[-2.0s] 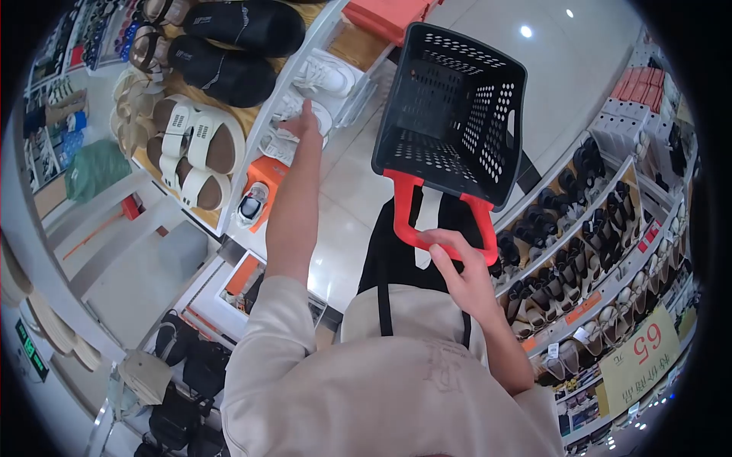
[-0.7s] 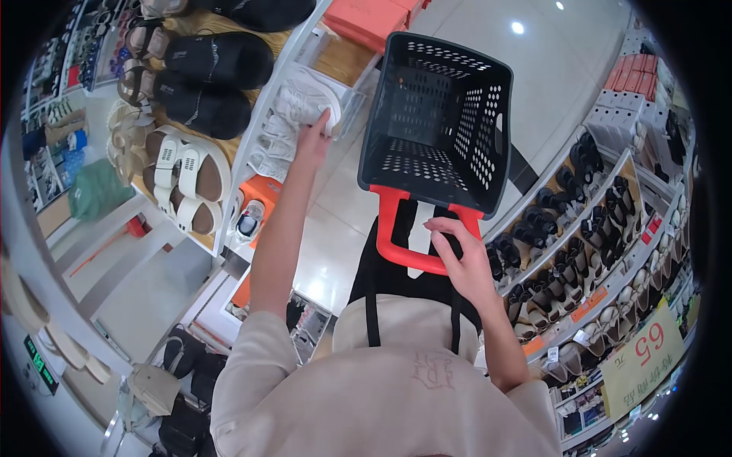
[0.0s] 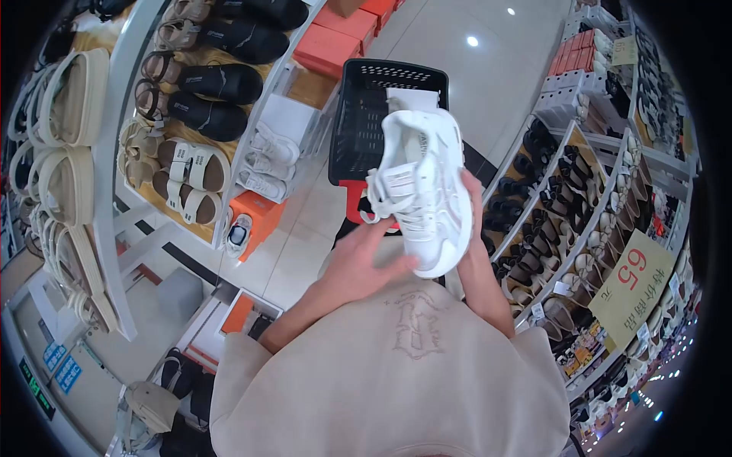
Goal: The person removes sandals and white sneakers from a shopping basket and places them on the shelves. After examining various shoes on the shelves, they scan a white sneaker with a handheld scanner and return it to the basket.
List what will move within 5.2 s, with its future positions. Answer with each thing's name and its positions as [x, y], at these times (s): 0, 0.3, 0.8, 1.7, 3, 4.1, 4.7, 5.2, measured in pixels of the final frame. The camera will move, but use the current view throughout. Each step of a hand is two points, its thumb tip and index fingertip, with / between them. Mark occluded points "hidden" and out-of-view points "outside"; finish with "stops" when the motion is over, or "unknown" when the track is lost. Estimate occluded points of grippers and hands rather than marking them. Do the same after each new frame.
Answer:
white sneaker with price tag: [423, 192] [431, 215] [421, 236] [420, 210] [394, 205] [401, 214] [385, 209] [372, 207]
black handheld barcode scanner: hidden hidden hidden hidden [446, 234] [465, 264] [493, 252] [455, 291]
left hand: [410, 266]/[392, 216] [413, 226]/[388, 170] [403, 201]/[393, 175] [396, 219]/[365, 165] [358, 190]/[374, 177] [371, 206]/[376, 178] [356, 213]/[357, 171] [379, 234]/[333, 186]
right hand: [461, 171]/[425, 161] [462, 180]/[423, 169] [457, 197]/[407, 192] [394, 260]/[461, 190] [444, 255]/[458, 247] [471, 285]/[473, 265] [488, 276]/[491, 262] [445, 323]/[451, 282]

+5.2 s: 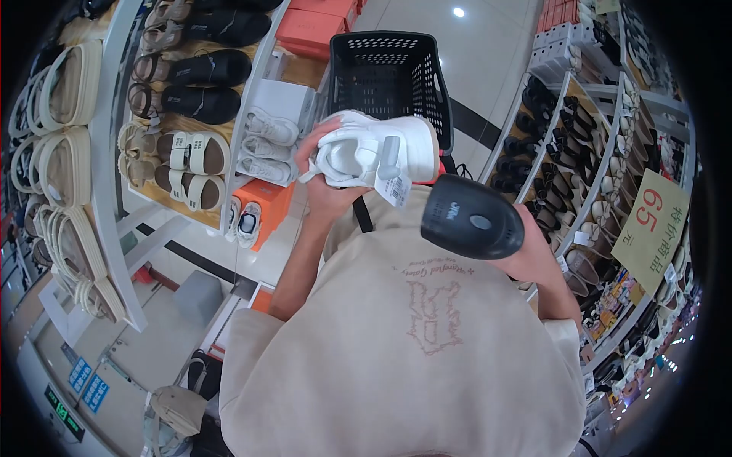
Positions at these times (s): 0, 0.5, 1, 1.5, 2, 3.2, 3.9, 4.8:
white sneaker with price tag: [372, 151] [353, 144] [348, 147] [377, 161] [428, 138] [397, 91] [402, 99] [402, 99]
black handheld barcode scanner: [471, 218] [459, 212] [473, 191] [466, 132] [497, 124] [463, 93] [451, 94] [404, 109]
left hand: [383, 177]/[327, 131] [371, 167]/[302, 143] [370, 175]/[296, 148] [379, 186]/[367, 194] [360, 127]/[395, 92] [406, 105]/[388, 102] [413, 94]/[414, 100] [282, 116]/[272, 126]
right hand: [467, 255]/[465, 209] [458, 254]/[455, 226] [461, 233]/[458, 201] [466, 147]/[446, 148] [491, 138]/[480, 130] [455, 98]/[449, 106] [443, 106]/[439, 102] [408, 121]/[406, 109]

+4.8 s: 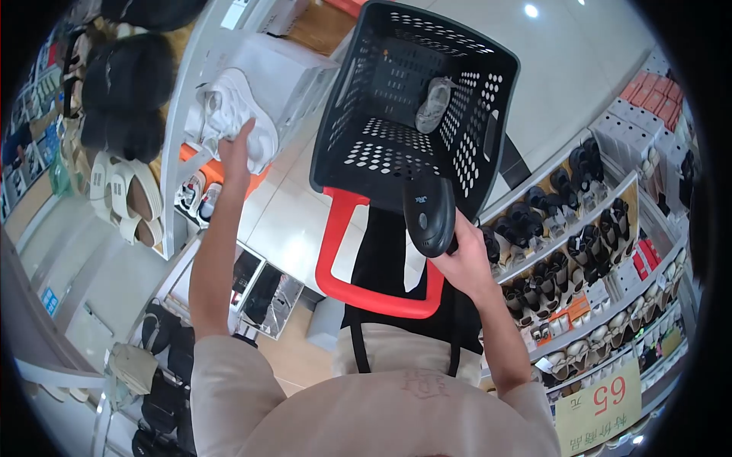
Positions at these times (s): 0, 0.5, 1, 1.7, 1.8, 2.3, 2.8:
black shopping basket with red handle: [414, 120] [414, 120] [414, 120] [414, 120] [414, 120] [412, 108] [437, 85]
white sneaker: [242, 118] [424, 86] [417, 85] [420, 97] stops
black handheld barcode scanner: [429, 215] [489, 198] [491, 199] [491, 280] [476, 301] [420, 305] [435, 295]
left hand: [252, 120]/[240, 123] [429, 114]/[408, 89] [422, 105]/[400, 89] [443, 201]/[438, 194] [436, 258]/[432, 245] [393, 301]/[375, 298] [400, 284]/[380, 274]
right hand: [425, 242]/[433, 216] [467, 218]/[471, 205] [465, 209]/[471, 193] [474, 305]/[482, 278] [460, 329]/[474, 297] [413, 327]/[433, 306] [408, 310]/[436, 289]

